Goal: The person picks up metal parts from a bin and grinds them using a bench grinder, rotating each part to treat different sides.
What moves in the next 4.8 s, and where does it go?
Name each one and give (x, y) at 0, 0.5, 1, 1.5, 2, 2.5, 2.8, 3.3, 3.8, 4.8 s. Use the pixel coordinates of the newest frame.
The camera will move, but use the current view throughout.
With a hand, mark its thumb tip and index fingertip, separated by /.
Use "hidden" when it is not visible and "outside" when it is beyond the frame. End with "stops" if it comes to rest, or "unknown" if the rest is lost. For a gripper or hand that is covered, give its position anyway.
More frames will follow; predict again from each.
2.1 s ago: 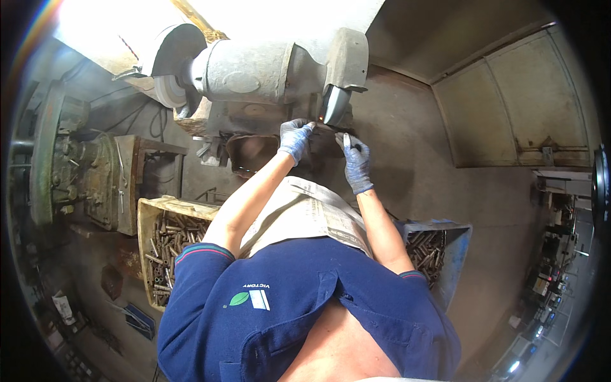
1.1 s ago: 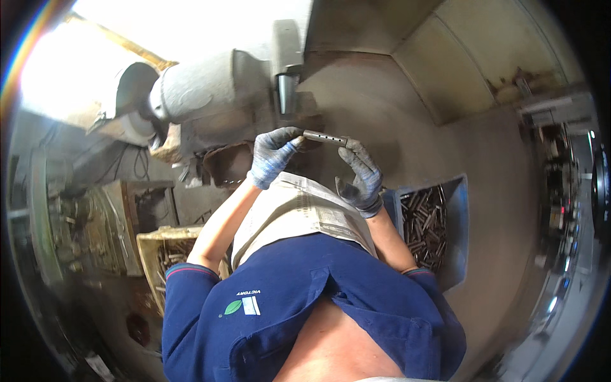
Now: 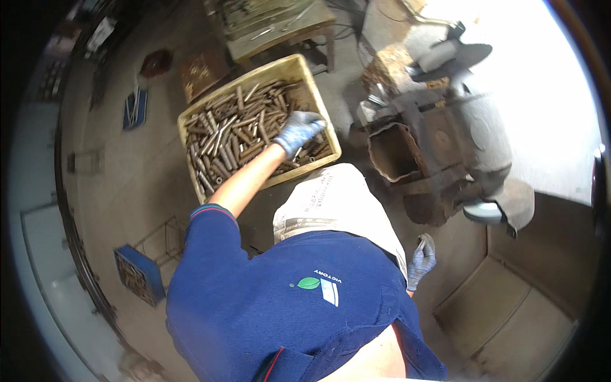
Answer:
perforated metal tube: hidden hidden (221, 101) (413, 168) (433, 199) (438, 215) (442, 221) (450, 218) (456, 216) (455, 201)
left hand: (324, 124)/(326, 124) (236, 129)/(238, 124) (233, 116)/(233, 107) (415, 148)/(426, 143) (435, 192)/(444, 184) (441, 213)/(451, 208) (437, 196)/(438, 192) (444, 206)/(451, 206) (451, 203)/(452, 199) (453, 191)/(453, 192)
right hand: (421, 241)/(421, 237) (419, 215)/(418, 212) (418, 232)/(418, 228) (409, 200)/(418, 182) (417, 211)/(427, 202) (431, 220)/(431, 221) (447, 242)/(441, 233) (455, 242)/(450, 232) (447, 235)/(454, 230) (452, 219)/(453, 216)

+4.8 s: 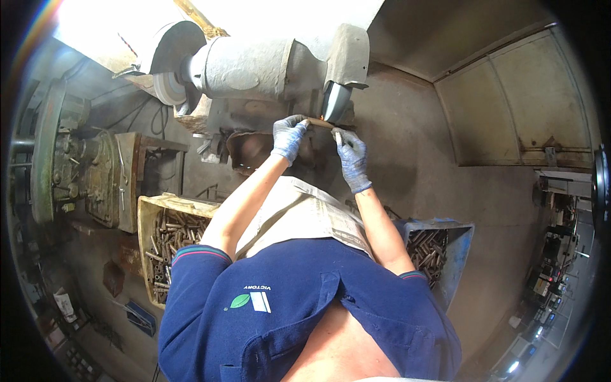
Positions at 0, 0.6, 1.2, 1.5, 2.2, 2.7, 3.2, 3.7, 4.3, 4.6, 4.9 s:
perforated metal tube: (320, 123) (316, 121) (314, 146) (320, 141) (333, 128) (327, 126) (332, 126) (321, 122) (318, 139) (324, 147) (326, 143)
left hand: (308, 120)/(310, 120) (302, 118)/(304, 118) (292, 136)/(296, 141) (301, 139)/(301, 137) (317, 126)/(319, 125) (315, 123)/(318, 123) (318, 122)/(321, 122) (307, 119)/(310, 120) (295, 141)/(297, 136) (299, 151)/(301, 142) (302, 146)/(304, 139)
right hand: (336, 135)/(335, 132) (331, 131)/(328, 128) (323, 177)/(330, 156) (335, 165)/(334, 150) (350, 142)/(347, 135) (347, 137)/(343, 133) (349, 133)/(343, 133) (336, 133)/(332, 131) (331, 167)/(332, 151) (335, 182)/(340, 159) (339, 173)/(341, 155)

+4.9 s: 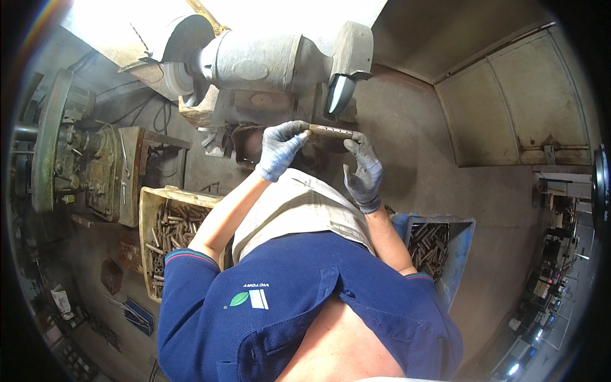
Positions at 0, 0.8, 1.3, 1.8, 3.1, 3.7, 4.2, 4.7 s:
perforated metal tube: (331, 132) (326, 117) (338, 134) (419, 209) hidden hidden hidden hidden
perforated metal tube: hidden hidden hidden hidden hidden hidden (168, 237) (256, 188)
left hand: (308, 135)/(310, 129) (313, 111)/(314, 111) (317, 131)/(320, 128) (314, 177)/(312, 179) (167, 246)/(168, 246) (184, 245)/(180, 242) (175, 234)/(173, 231) (248, 166)/(248, 157)
right hand: (344, 160)/(346, 143) (343, 127)/(338, 123) (342, 169)/(353, 148) (400, 231)/(416, 222) (300, 181)/(300, 183) (311, 187)/(310, 184) (296, 186)/(293, 182) (258, 183)/(251, 180)

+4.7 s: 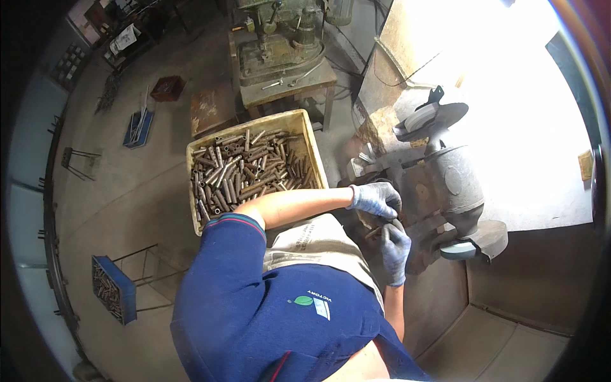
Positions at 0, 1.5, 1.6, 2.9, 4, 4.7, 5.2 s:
perforated metal tube: (376, 229) (406, 232) (407, 235) (434, 260) (429, 250) (432, 253) (436, 260)
left hand: (394, 216)/(396, 211) (400, 220)/(397, 227) (401, 222)/(398, 229) (433, 252)/(434, 254) (431, 240)/(430, 242) (425, 237)/(426, 237) (437, 242)/(432, 245)
right hand: (381, 230)/(381, 223) (404, 248)/(411, 242) (405, 250)/(412, 245) (431, 277)/(433, 273) (428, 265)/(426, 262) (418, 272)/(434, 268) (422, 278)/(435, 272)

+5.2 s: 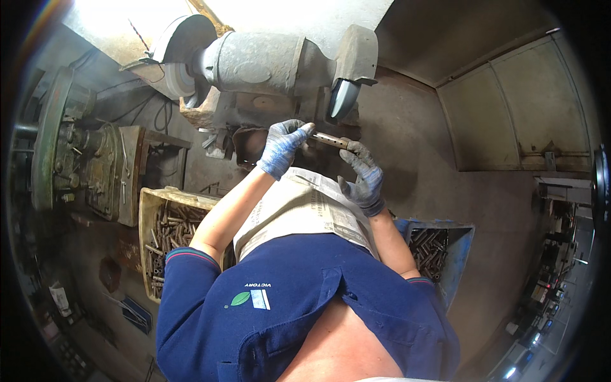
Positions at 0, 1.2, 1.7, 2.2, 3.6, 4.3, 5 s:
perforated metal tube: (329, 140) (342, 127) (333, 124) (338, 126) (335, 138) (338, 124) (325, 127)
left hand: (311, 127)/(312, 133) (328, 125)/(330, 124) (322, 122)/(325, 121) (326, 119)/(328, 121) (312, 138)/(314, 131) (326, 120)/(328, 121) (307, 125)/(310, 123)
right hand: (337, 172)/(342, 151) (359, 140)/(354, 135) (352, 134)/(346, 131) (356, 132)/(349, 134) (349, 162)/(348, 148) (356, 135)/(350, 132) (335, 151)/(338, 137)

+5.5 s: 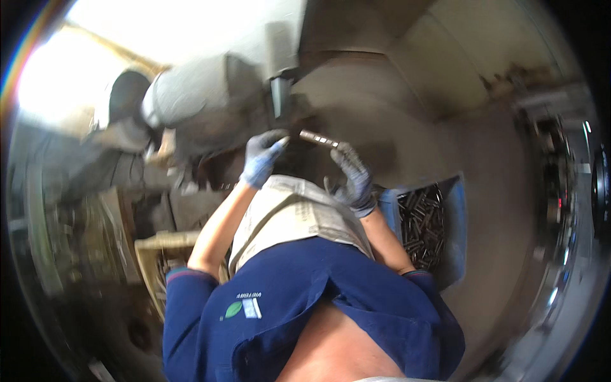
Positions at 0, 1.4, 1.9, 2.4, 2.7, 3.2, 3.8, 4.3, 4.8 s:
perforated metal tube: hidden hidden hidden hidden hidden (183, 293) (216, 208) (266, 176) (292, 140)
left hand: (284, 144)/(286, 140) (223, 202)/(227, 203) (184, 289)/(181, 287) (189, 300)/(182, 297) (188, 302)/(179, 295) (187, 295)/(181, 289) (219, 218)/(218, 210) (261, 183)/(263, 175) (274, 146)/(277, 142)
right hand: (325, 178)/(333, 152) (310, 199)/(309, 202) (290, 183)/(294, 188) (292, 182)/(294, 185) (291, 186)/(293, 186) (297, 187)/(299, 187) (249, 208)/(233, 199) (281, 180)/(277, 175) (315, 148)/(307, 143)

